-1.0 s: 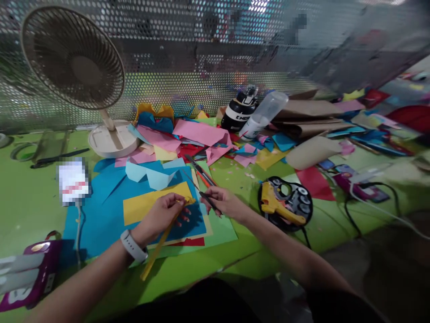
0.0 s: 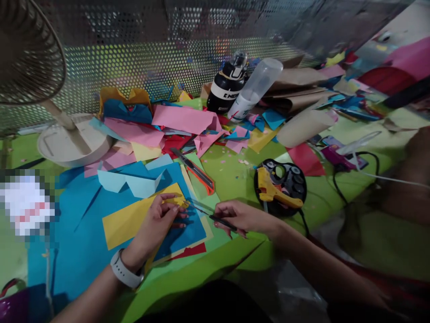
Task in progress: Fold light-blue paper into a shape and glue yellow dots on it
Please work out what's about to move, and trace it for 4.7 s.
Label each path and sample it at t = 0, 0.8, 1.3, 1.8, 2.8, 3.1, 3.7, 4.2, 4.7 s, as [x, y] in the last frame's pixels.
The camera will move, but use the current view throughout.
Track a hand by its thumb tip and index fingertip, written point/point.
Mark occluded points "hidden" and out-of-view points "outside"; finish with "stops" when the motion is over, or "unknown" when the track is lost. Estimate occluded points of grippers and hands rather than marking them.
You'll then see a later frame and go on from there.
narrow yellow paper strip: [159, 247] [159, 247] [161, 249] [167, 251] [168, 249] stops
left hand: [182, 205]/[176, 198] [185, 209]/[182, 201] [186, 209]/[181, 198] [183, 209]/[174, 191] [185, 210]/[177, 195] [186, 212]/[182, 205] [185, 212]/[183, 207] [185, 210]/[182, 206] [185, 211]/[183, 210]
right hand: [209, 226]/[219, 226] [208, 231]/[219, 227] [210, 230]/[218, 227] [213, 230]/[222, 228] [214, 230]/[220, 228] [214, 230]/[221, 228] [214, 228]/[220, 228] [214, 232]/[221, 229] [214, 232]/[221, 230]

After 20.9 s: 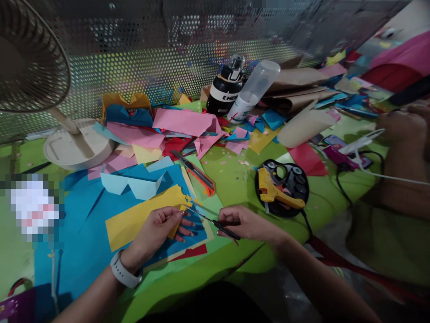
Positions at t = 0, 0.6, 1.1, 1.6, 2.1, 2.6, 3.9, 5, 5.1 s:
narrow yellow paper strip: [176, 224] [178, 224] [177, 225] [177, 222] [179, 219] [179, 221] [177, 206] [183, 214] [183, 214]
left hand: [188, 212]/[188, 218] [188, 213]/[188, 219] [190, 213]/[189, 220] [187, 211]/[188, 216] [185, 211]/[188, 210] [188, 212]/[188, 214] [184, 211]/[184, 199] [189, 219]/[196, 220] [190, 219]/[195, 220]

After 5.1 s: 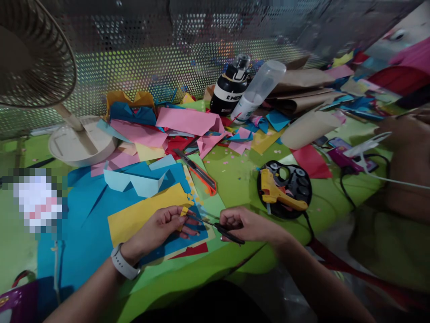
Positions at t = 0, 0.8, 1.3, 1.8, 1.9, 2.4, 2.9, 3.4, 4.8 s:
left hand: [192, 217]/[197, 218] [187, 210]/[192, 214] [190, 215]/[194, 218] [190, 215]/[194, 219] [190, 215]/[195, 217] [189, 211]/[195, 218] stops

